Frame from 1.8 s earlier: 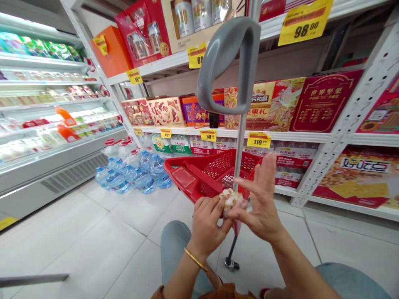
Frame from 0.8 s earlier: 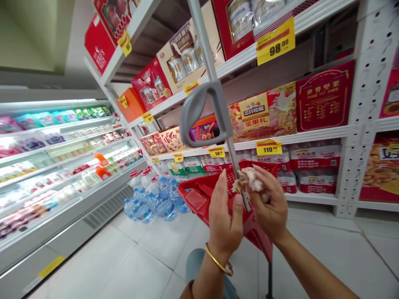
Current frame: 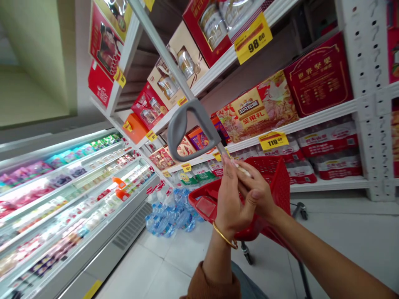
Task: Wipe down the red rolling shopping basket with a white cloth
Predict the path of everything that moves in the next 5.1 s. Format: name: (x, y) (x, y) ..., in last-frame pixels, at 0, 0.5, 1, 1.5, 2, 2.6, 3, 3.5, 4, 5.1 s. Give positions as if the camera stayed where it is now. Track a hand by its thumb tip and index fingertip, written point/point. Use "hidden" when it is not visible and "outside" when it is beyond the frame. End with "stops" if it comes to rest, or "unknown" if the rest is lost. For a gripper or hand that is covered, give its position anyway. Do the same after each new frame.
crumpled white cloth: (242, 170) (252, 189) (257, 202) (247, 189) (254, 199) (255, 198) (263, 212) (262, 216) (261, 208) (244, 224)
red rolling shopping basket: (246, 193) (253, 191) (251, 191) (252, 190) (251, 189) (254, 191) (255, 190) (252, 192) (247, 190) (241, 194)
left hand: (258, 193)/(230, 160) (259, 195)/(242, 163) (250, 197)/(243, 166) (252, 194)/(246, 165) (253, 197)/(248, 169) (256, 199)/(253, 175) (263, 215)/(258, 187) (259, 216)/(260, 191) (259, 217)/(259, 193) (235, 230)/(237, 210)
right hand: (236, 182)/(232, 165) (247, 200)/(241, 186) (258, 209)/(251, 197) (245, 196)/(243, 179) (252, 201)/(247, 183) (250, 202)/(240, 185) (259, 222)/(248, 208) (261, 233)/(252, 223) (262, 216)/(254, 203) (241, 235)/(235, 220)

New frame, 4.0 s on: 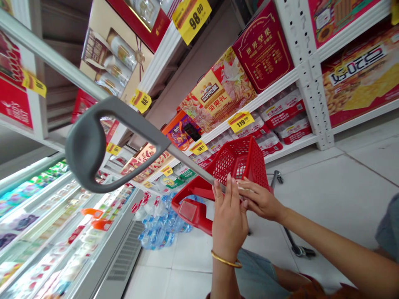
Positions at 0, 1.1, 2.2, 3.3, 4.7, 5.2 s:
crumpled white cloth: (242, 192) (230, 214) (224, 214) (227, 199) (233, 190) (216, 200)
red rolling shopping basket: (226, 179) (220, 186) (219, 194) (220, 187) (222, 186) (218, 184)
left hand: (241, 203)/(236, 179) (223, 225)/(219, 204) (208, 222)/(208, 207) (219, 219)/(216, 205) (216, 215)/(215, 203) (212, 212)/(212, 200)
right hand: (245, 199)/(235, 190) (229, 226)/(221, 213) (222, 221)/(219, 215) (229, 202)/(222, 199) (230, 191)/(227, 190) (215, 203)/(211, 199)

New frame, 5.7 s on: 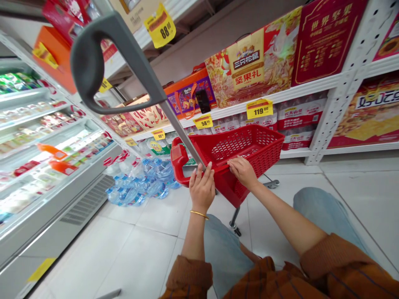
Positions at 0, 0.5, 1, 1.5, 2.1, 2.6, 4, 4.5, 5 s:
crumpled white cloth: (233, 165) (220, 169) (229, 164) (227, 174) (225, 184) (224, 178) (232, 182) (238, 185) (235, 183)
red rolling shopping basket: (228, 158) (231, 155) (233, 155) (236, 154) (235, 157) (239, 156) stops
left hand: (212, 179)/(215, 169) (212, 179)/(216, 167) (214, 175)/(220, 164) (220, 176)/(223, 166) (219, 177)/(224, 166) (220, 177)/(224, 166) (225, 186)/(232, 179) stops
right hand: (230, 166)/(226, 164) (222, 168)/(218, 166) (228, 166)/(223, 163) (220, 182)/(224, 172) (221, 190)/(215, 185) (224, 187)/(224, 178) (230, 189)/(234, 181) (235, 192)/(237, 183) (235, 192)/(236, 183)

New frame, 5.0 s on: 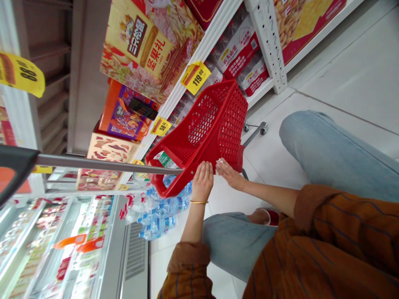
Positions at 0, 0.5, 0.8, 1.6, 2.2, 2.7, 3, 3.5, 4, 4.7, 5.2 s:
crumpled white cloth: (219, 166) (215, 163) (222, 166) (228, 163) (234, 167) (232, 161) (233, 164) (241, 163) (236, 164) (235, 153) (233, 154)
left hand: (209, 174)/(211, 164) (210, 174)/(212, 164) (211, 174)/(213, 164) (223, 172)/(225, 163) (223, 173)/(225, 164) (228, 172)/(229, 164) (227, 172)/(228, 164) (232, 171)/(234, 163) (231, 170)/(233, 163) (227, 165)/(230, 155) (226, 163)/(228, 154)
right hand: (225, 173)/(217, 168) (218, 174)/(214, 166) (227, 173)/(220, 167) (230, 172)/(225, 164) (237, 174)/(231, 166) (233, 172)/(230, 162) (236, 172)/(231, 163) (241, 168)/(243, 157) (235, 166)/(236, 157) (236, 157)/(236, 149) (234, 159)/(232, 149)

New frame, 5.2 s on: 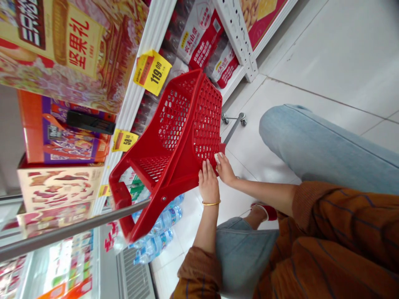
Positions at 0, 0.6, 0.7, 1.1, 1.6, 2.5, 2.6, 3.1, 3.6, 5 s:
crumpled white cloth: (218, 158) (210, 159) (207, 158) (204, 155) (192, 151) (186, 147) (187, 147) (189, 150) (185, 148) (188, 158)
red rolling shopping basket: (177, 149) (177, 147) (177, 147) (176, 146) (173, 145) (170, 143) (170, 143) (168, 142) (169, 144) (171, 161)
left hand: (212, 174)/(212, 162) (209, 174)/(209, 163) (207, 173)/(206, 161) (204, 174)/(200, 160) (197, 173)/(192, 159) (184, 170)/(176, 155) (180, 169)/(171, 154) (177, 162)/(168, 151) (174, 159)/(165, 151) (175, 184)/(172, 173)
right hand: (219, 164)/(215, 153) (210, 167)/(205, 157) (208, 167)/(202, 157) (202, 169)/(196, 159) (194, 167)/(185, 157) (188, 160)/(179, 150) (188, 161)/(178, 152) (192, 162)/(183, 154) (185, 165)/(174, 158) (195, 168)/(180, 166)

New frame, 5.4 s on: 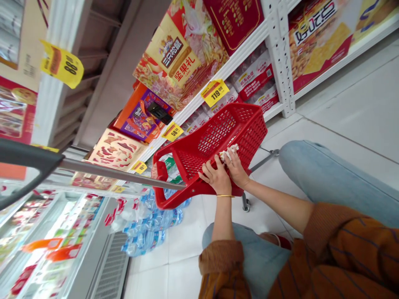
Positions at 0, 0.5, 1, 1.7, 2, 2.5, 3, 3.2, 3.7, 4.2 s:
crumpled white cloth: (229, 152) (231, 160) (236, 164) (239, 167) (246, 167) (243, 165) (245, 170) (245, 169) (247, 156) (239, 169)
red rolling shopping basket: (212, 151) (213, 150) (214, 151) (216, 150) (216, 149) (218, 148) stops
left hand: (221, 164)/(215, 156) (222, 163)/(213, 156) (226, 170)/(221, 160) (225, 176)/(226, 166) (225, 177)/(227, 167) (226, 174)/(228, 165) (230, 174)/(230, 163) (233, 171)/(231, 161) (232, 167)/(232, 158) (234, 166)/(232, 158)
right hand: (227, 164)/(225, 155) (230, 173)/(226, 164) (236, 175)/(233, 166) (239, 179)/(235, 170) (242, 178)/(241, 169) (239, 178)/(236, 168) (243, 182)/(240, 173) (243, 178)/(242, 169) (245, 163)/(249, 151) (238, 178)/(236, 168)

